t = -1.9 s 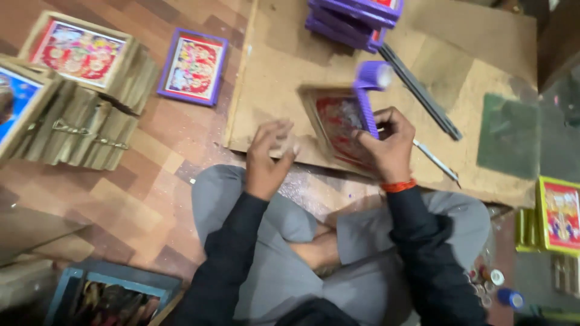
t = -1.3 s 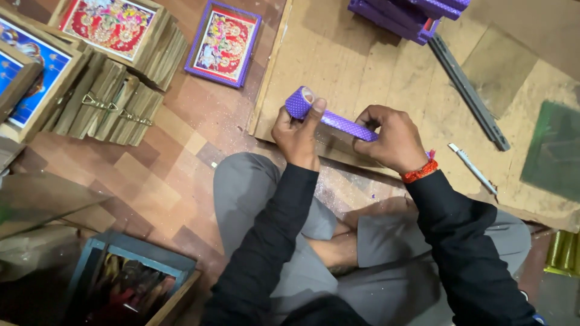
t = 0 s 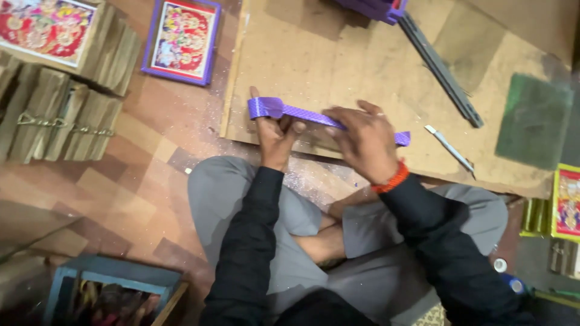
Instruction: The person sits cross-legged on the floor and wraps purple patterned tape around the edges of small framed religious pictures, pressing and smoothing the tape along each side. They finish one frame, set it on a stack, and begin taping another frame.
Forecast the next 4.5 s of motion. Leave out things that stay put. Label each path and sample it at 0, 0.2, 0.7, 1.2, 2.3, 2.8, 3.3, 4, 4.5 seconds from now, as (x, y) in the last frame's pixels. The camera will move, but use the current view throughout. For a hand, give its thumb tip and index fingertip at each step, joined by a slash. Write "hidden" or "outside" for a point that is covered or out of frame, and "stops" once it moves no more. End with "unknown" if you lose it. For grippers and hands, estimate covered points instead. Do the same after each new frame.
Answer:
small framed religious picture: (331, 127) (334, 132) (327, 140) (341, 153) (340, 116) (329, 108) (331, 109) (329, 137) (333, 152)
purple patterned tape roll: (263, 108) (262, 106) (254, 118) (269, 125) (335, 61) (261, 30) (261, 48) (275, 80) (292, 106)
left hand: (303, 125)/(253, 93) (304, 124)/(253, 89) (276, 122)/(275, 114) (287, 140)/(282, 131) (349, 118)/(330, 61) (306, 56)/(285, 32) (307, 68)/(265, 22) (312, 89)/(270, 54) (317, 113)/(291, 80)
right hand: (328, 129)/(325, 114) (380, 144)/(381, 131) (390, 153)/(395, 142) (409, 168)/(418, 162) (337, 127)/(343, 112) (347, 129)/(354, 115) (351, 131)/(358, 117) (383, 132)/(374, 99) (331, 138)/(330, 112)

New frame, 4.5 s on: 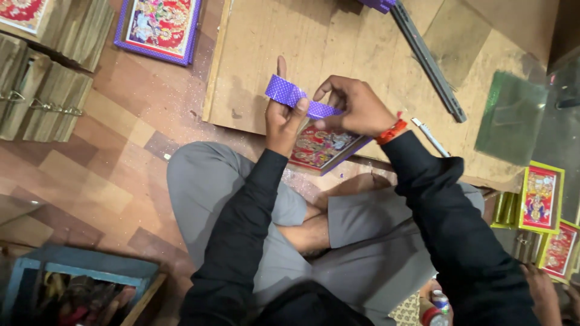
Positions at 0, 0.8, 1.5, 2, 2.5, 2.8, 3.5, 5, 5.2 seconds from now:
small framed religious picture: (322, 140) (314, 175) (310, 181) (291, 175) (301, 188) (309, 195) (352, 190) (328, 174) (326, 175)
purple patterned tape roll: (282, 91) (260, 133) (252, 142) (255, 151) (250, 156) (251, 154) (367, 144) (256, 112) (256, 116)
left hand: (307, 99)/(281, 63) (300, 144)/(253, 106) (287, 153)/(249, 112) (255, 158)/(251, 131) (282, 163)/(249, 134) (278, 163)/(248, 133) (382, 193)/(384, 129) (289, 123)/(268, 93) (289, 125)/(248, 84)
right hand: (320, 126)/(320, 100) (315, 154)/(320, 156) (336, 211)/(343, 185) (291, 178)/(291, 158) (313, 198)/(309, 175) (334, 213)/(343, 200) (350, 192)/(356, 181) (392, 160)/(384, 156) (385, 181)/(380, 160)

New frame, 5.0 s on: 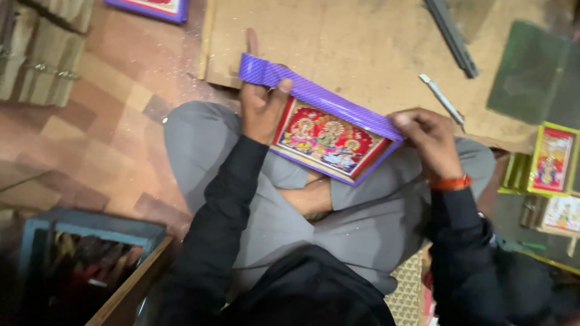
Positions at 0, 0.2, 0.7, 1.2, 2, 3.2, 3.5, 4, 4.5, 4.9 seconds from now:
small framed religious picture: (331, 136) (328, 136) (329, 136) (331, 141) (313, 139) (321, 84) (320, 89) (314, 94) stops
purple patterned tape roll: (255, 70) (254, 72) (254, 72) (247, 87) (237, 96) (222, 63) (222, 72) (222, 78) stops
left hand: (289, 81)/(267, 50) (289, 81)/(245, 38) (278, 76)/(262, 59) (296, 106)/(236, 56) (277, 102)/(227, 64) (264, 67)/(208, 42) (266, 71)/(202, 40) (267, 79)/(205, 48) stops
right hand: (398, 120)/(390, 117) (390, 142)/(386, 120) (313, 114)/(304, 73) (350, 126)/(353, 128) (334, 148)/(319, 117) (398, 55)/(397, 28) (419, 43)/(429, 8) (368, 77)/(377, 58) (364, 76)/(378, 60) (357, 86)/(380, 70)

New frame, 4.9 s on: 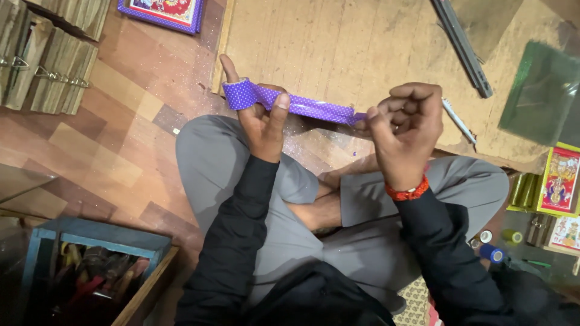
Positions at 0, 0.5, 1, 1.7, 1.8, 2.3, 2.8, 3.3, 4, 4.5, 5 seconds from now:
small framed religious picture: (324, 112) (322, 109) (323, 109) (341, 102) (341, 97) (334, 95) (336, 96) (328, 98) (335, 109) (327, 99) (330, 97)
purple patterned tape roll: (240, 94) (242, 93) (242, 93) (243, 82) (244, 78) (241, 78) (232, 79) (241, 87) (251, 99) (254, 91) (255, 86)
left hand: (285, 97)/(220, 62) (287, 97)/(225, 60) (288, 96)/(224, 60) (287, 84)/(229, 47) (287, 79)/(230, 43) (283, 74)/(225, 43) (280, 76)/(217, 43) (285, 85)/(227, 57) (292, 103)/(238, 68) (294, 86)/(244, 61) (294, 80)/(244, 52)
right hand: (375, 106)/(400, 92) (370, 95)/(395, 89) (364, 99)/(391, 87) (428, 84)/(434, 70) (430, 84)/(439, 71) (352, 103)/(353, 86) (387, 112)/(392, 98) (333, 111)/(328, 89) (300, 113)/(286, 94) (353, 107)/(363, 90) (359, 105)/(359, 92)

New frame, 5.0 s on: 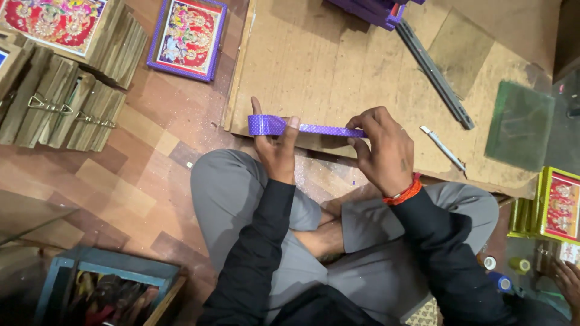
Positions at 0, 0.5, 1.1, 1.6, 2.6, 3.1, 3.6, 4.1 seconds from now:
small framed religious picture: (328, 133) (328, 129) (328, 131) (327, 131) (328, 125) (339, 175) (352, 177) (351, 175)
purple patterned tape roll: (263, 125) (265, 124) (266, 123) (265, 123) (267, 119) (369, 138) (309, 95) (304, 109)
left hand: (296, 120)/(253, 98) (299, 121)/(256, 98) (300, 120)/(256, 96) (299, 121)/(256, 98) (298, 116)/(260, 91) (393, 187)/(385, 113) (321, 107)/(312, 74) (336, 126)/(306, 84)
right hand: (354, 139)/(353, 128) (349, 138)/(355, 126) (350, 141)/(358, 120) (353, 136)/(359, 126) (349, 134)/(353, 121) (352, 191)/(362, 185) (368, 192)/(376, 173) (372, 192)/(379, 173)

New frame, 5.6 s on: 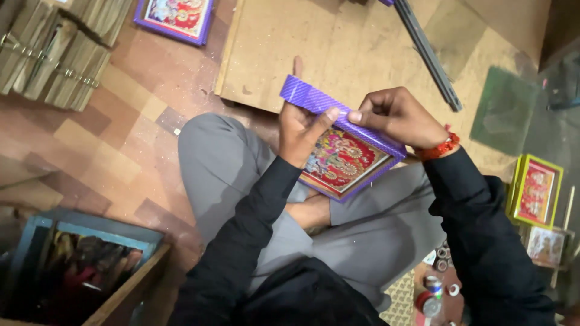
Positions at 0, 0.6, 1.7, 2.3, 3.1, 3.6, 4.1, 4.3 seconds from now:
small framed religious picture: (344, 154) (331, 162) (340, 181) (345, 184) (348, 183) (361, 169) (375, 181) (381, 180)
purple patterned tape roll: (295, 91) (286, 98) (271, 140) (273, 141) (275, 139) (294, 141) (309, 134) (318, 132)
clear glass piece: hidden hidden hidden (351, 63) (370, 64) hidden hidden hidden
left hand: (337, 112)/(297, 63) (318, 111)/(286, 70) (322, 169)/(270, 113) (330, 172)/(271, 110) (333, 168)/(270, 108) (344, 174)/(298, 119) (344, 155)/(322, 114) (350, 170)/(330, 116)
right hand: (354, 118)/(360, 127) (344, 148)/(339, 116) (389, 102)/(406, 73) (322, 133)/(327, 93) (326, 135)/(338, 100) (381, 109)/(391, 81) (355, 182)/(363, 165) (356, 183)/(363, 164)

